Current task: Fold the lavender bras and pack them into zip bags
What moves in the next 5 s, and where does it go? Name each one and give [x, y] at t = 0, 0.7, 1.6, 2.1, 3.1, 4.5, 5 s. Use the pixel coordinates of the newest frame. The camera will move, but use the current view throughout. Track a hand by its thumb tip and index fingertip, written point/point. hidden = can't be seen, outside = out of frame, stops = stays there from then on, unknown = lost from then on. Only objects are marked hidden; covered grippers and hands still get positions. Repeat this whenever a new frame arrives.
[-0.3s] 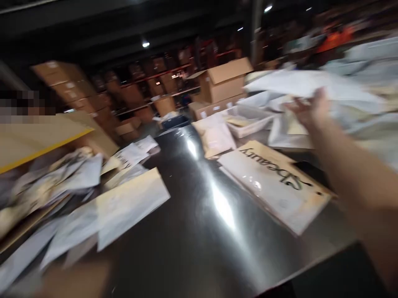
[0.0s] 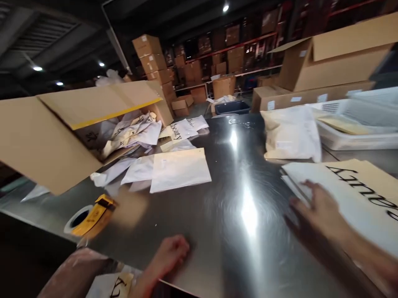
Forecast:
flat cream and clear zip bag: [180, 169] [226, 161] [233, 160] stops
cream and frosted zip bag with label: [138, 171] [138, 171] [183, 198] [205, 213] [214, 244] [255, 238] [253, 238]
lavender bra: hidden hidden hidden hidden hidden [246, 252] [229, 250]
left hand: [192, 243]/[185, 250] [213, 174]/[207, 172] [205, 229]/[198, 212] [253, 266]/[257, 295] outside [234, 215]/[217, 221] [233, 218]/[224, 216]
right hand: [274, 203]/[274, 196] [251, 222]/[253, 210] [243, 226]/[247, 221] [254, 255]/[261, 261] outside [279, 276]/[277, 260] [225, 263]/[221, 226]

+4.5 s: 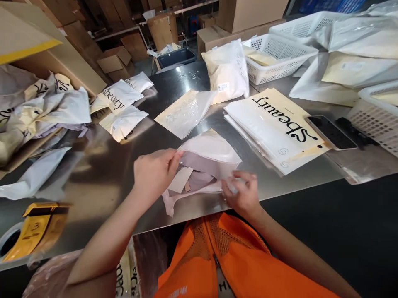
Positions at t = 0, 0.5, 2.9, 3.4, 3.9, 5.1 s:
cream and frosted zip bag with label: [205, 166] [206, 167] [195, 176] [189, 165] [194, 193] [189, 169]
lavender bra: [196, 176] [187, 183] [171, 187] [181, 178] [190, 169] [208, 174]
left hand: [181, 153]/[171, 166] [184, 158]/[179, 161] [112, 213]/[129, 203] [160, 180]/[157, 168] [163, 188]/[165, 173] [165, 207]/[171, 193]
right hand: [224, 182]/[221, 172] [190, 193]/[182, 171] [193, 180]/[178, 177] unknown

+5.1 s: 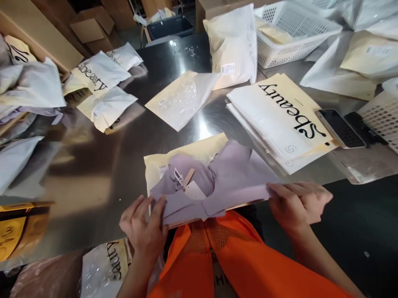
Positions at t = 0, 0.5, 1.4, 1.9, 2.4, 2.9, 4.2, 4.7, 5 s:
lavender bra: [213, 182] [213, 188] [215, 187] [226, 186] [222, 184] [220, 183] [218, 181] [221, 183] [215, 174]
left hand: [160, 211]/[166, 197] [172, 206]/[168, 202] unknown
right hand: [269, 184]/[267, 184] [252, 198]/[246, 187] [276, 215]/[285, 218] [262, 190]/[259, 177] [242, 178]/[249, 184] [244, 185]/[248, 193] [242, 203]/[239, 186] unknown

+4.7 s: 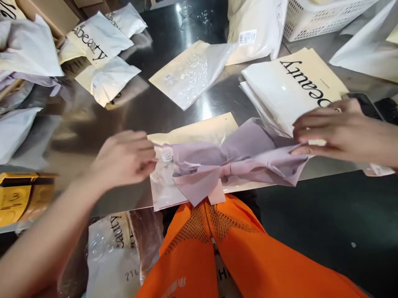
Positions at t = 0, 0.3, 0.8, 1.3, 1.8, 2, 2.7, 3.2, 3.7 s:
lavender bra: [230, 164] [222, 155] [222, 153] [224, 150] [236, 134] [241, 80] hidden hidden [211, 162]
left hand: [154, 158]/[146, 165] [167, 116]/[160, 118] [198, 175]/[191, 174] [187, 182]/[192, 183] [145, 116]/[129, 111] [101, 35]/[66, 62] unknown

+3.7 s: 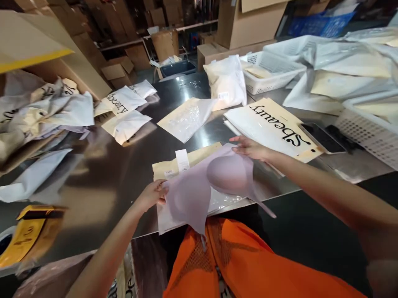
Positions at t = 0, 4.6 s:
cream and frosted zip bag with label: [198, 189] [218, 169]
left hand: [171, 186]/[169, 184] [199, 206]/[197, 191]
right hand: [232, 148]/[230, 140] [218, 180]/[218, 183]

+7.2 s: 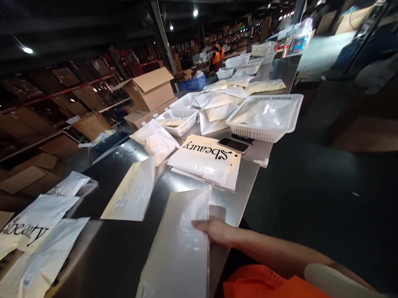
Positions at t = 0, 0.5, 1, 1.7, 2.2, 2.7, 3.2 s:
cream and frosted zip bag with label: [179, 244] [205, 67] [199, 94] hidden hidden hidden hidden
crumpled white and cream zip bag: [50, 261] [50, 261] [50, 261] [34, 264] [25, 280] outside outside
right hand: [190, 225]/[192, 234] [202, 79]/[198, 82] [192, 260]/[182, 247] [190, 255]/[180, 242] [188, 260]/[180, 244] [189, 260]/[179, 243] [185, 255]/[180, 246]

